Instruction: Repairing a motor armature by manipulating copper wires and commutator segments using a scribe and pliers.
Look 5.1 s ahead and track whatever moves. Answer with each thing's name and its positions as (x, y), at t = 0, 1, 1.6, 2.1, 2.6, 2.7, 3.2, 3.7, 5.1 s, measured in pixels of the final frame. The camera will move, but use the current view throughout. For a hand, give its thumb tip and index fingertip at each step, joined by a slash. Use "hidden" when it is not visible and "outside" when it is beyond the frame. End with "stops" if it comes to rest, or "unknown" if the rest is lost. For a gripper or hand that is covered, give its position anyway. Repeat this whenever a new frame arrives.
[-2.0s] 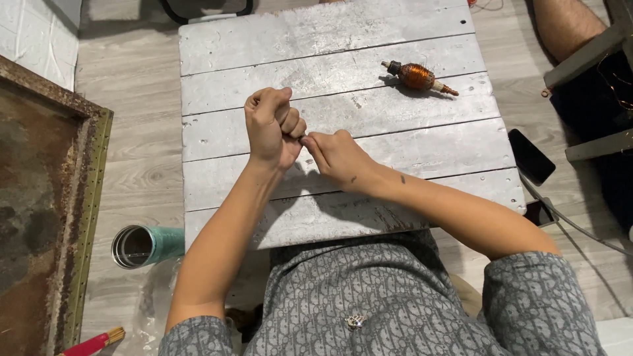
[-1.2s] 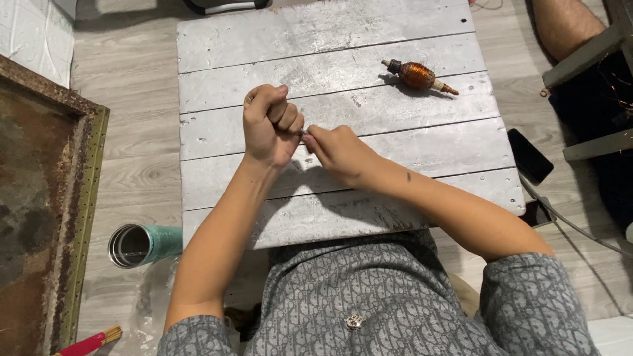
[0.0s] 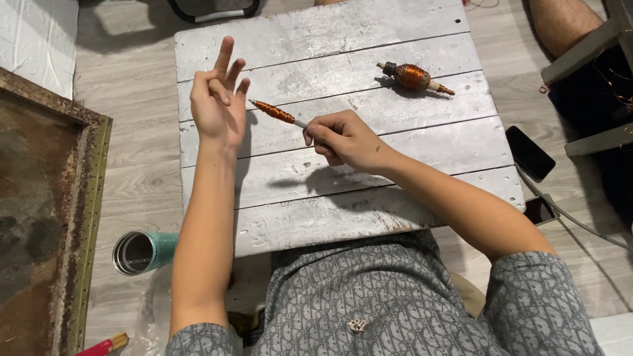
thin metal rod wrapped with copper wire: (295, 121) (317, 123) (348, 115) (348, 115) (348, 115) (348, 115) (348, 115) (348, 115) (327, 130)
left hand: (213, 78)/(210, 107) (255, 83)/(251, 47) (273, 105)/(288, 127) (334, 147)/(330, 108) (346, 139)/(335, 152) (343, 138)/(330, 152) (349, 152)/(335, 81) (343, 156)/(361, 144) (324, 135)/(328, 128)
right hand: (309, 132)/(310, 149) (322, 101)/(341, 122) (318, 122)/(321, 125) (301, 156)/(287, 135) (311, 157)/(295, 137) (310, 155)/(294, 135) (297, 157)/(283, 133) (323, 169)/(307, 153) (450, 88)/(448, 79)

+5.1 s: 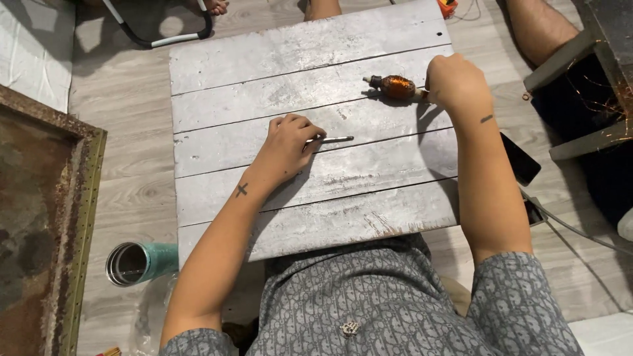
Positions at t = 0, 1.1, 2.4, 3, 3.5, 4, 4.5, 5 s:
thin metal rod wrapped with copper wire: (320, 140) (322, 184) stops
copper-wound motor armature: (398, 88) (392, 88) (341, 126) (339, 124) (339, 117) (337, 115) (337, 113) (334, 108)
left hand: (318, 145)/(322, 138) (328, 150)/(323, 143) (325, 140)/(327, 115) (320, 140)/(318, 114) (309, 132)/(308, 115) (310, 136)/(311, 116) (327, 139)/(317, 101) (325, 123)/(325, 109)
right hand: (438, 98)/(436, 90) (411, 108)/(397, 69) (373, 135)/(356, 110) (367, 138)/(340, 98) (369, 126)/(345, 97) (366, 118)/(358, 105) (365, 114)/(360, 102) (357, 88)/(360, 109)

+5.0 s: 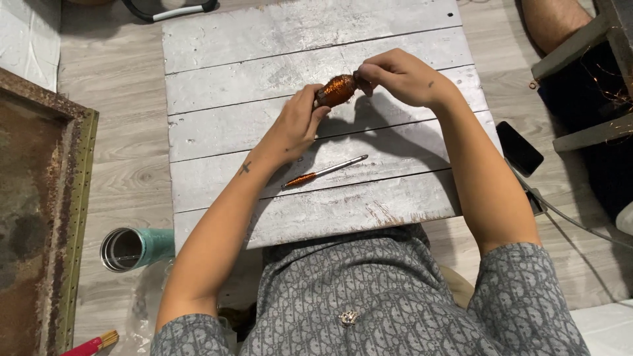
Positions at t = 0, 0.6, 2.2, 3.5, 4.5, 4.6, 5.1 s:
thin metal rod wrapped with copper wire: (325, 171) (325, 171) (325, 171) (298, 92) (324, 112) (324, 113) (260, 110)
copper-wound motor armature: (337, 90) (325, 89) (280, 90) (273, 92) stops
left hand: (327, 107)/(327, 92) (312, 112)/(327, 96) (269, 96)/(260, 95) (303, 105)/(310, 110) (331, 108)/(329, 131) (326, 106)/(328, 130) (260, 117)/(265, 132)
right hand: (361, 70)/(364, 92) (353, 101)/(337, 64) outside (348, 79)/(330, 48) (342, 88)/(344, 34) (338, 86)/(339, 36) (345, 66)/(317, 26)

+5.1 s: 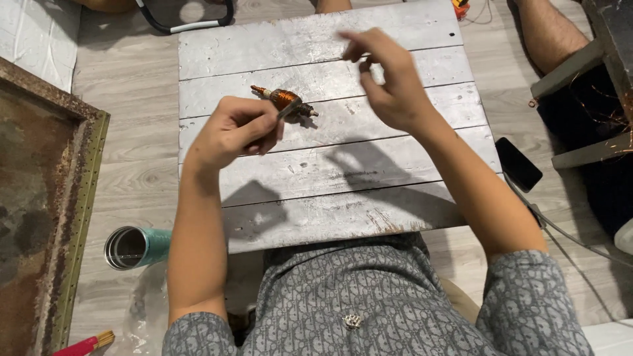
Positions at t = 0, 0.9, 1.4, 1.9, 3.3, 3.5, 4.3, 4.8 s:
thin metal rod wrapped with copper wire: (279, 116) (293, 101) (303, 103) (311, 102) (301, 111) (296, 110) (298, 120) (299, 127)
copper-wound motor armature: (284, 101) (376, 52) (392, 48) stops
left hand: (276, 122)/(280, 137) (295, 107)/(302, 115) (309, 110)/(313, 124) (305, 100)/(317, 122) (304, 111)/(306, 125) (302, 109)/(300, 127) (303, 122)/(296, 140) (301, 128)/(304, 141)
right hand: (358, 78)/(333, 40) (376, 59)/(369, 10) (335, 96)/(304, 69) (326, 102)/(324, 101) (327, 122)/(325, 124) (322, 116)/(320, 123) (322, 126)/(312, 129) (322, 131)/(319, 135)

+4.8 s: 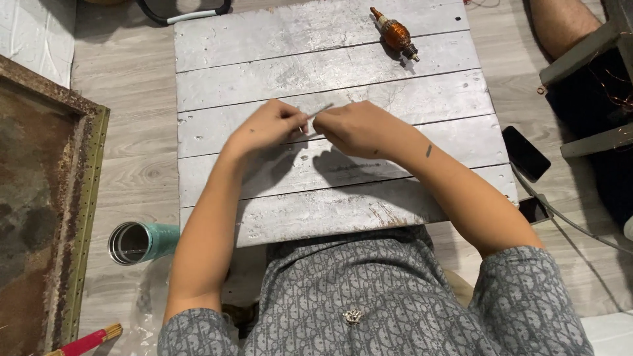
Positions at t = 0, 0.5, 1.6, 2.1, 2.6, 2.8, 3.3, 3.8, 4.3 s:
thin metal rod wrapped with copper wire: (302, 121) (315, 149) (320, 137) (304, 115) (321, 141) (320, 141) (300, 123) (301, 115) (317, 133)
left hand: (304, 121)/(307, 135) (319, 149)/(318, 162) (319, 133)/(314, 153) (303, 115)/(307, 131) (321, 139)/(313, 158) (320, 138)/(314, 159) (299, 90)/(310, 100) (302, 115)/(309, 112) (316, 133)/(324, 142)
right hand: (325, 125)/(322, 129) (330, 109)/(316, 111) (335, 120)/(330, 128) (335, 118)/(331, 125) (334, 114)/(327, 124) (331, 117)/(324, 125) (330, 111)/(325, 117) (335, 111)/(317, 118) (333, 108)/(323, 115)

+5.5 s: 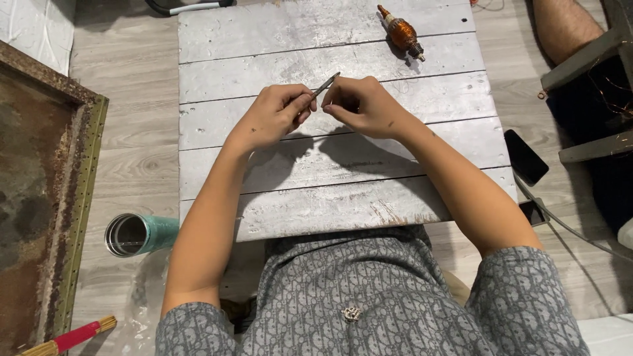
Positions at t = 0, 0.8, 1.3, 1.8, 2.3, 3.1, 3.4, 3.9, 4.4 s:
thin metal rod wrapped with copper wire: (311, 98) (319, 116) (308, 95) (309, 95) (312, 99) (316, 118) (313, 116) (307, 105) (315, 116)
left hand: (303, 98)/(315, 113) (315, 114)/(320, 128) (303, 93)/(309, 113) (306, 95)/(315, 100) (308, 103)/(313, 101) (314, 123)/(317, 119) (311, 119)/(317, 115) (309, 113)/(310, 103) (313, 123)/(318, 118)
right hand: (327, 107)/(326, 106) (336, 116)/(334, 116) (330, 106)/(328, 108) (324, 105)/(319, 105) (327, 105)/(322, 104) (336, 121)/(333, 121) (336, 116)/(329, 114) (335, 113)/(327, 108) (329, 109)/(329, 110)

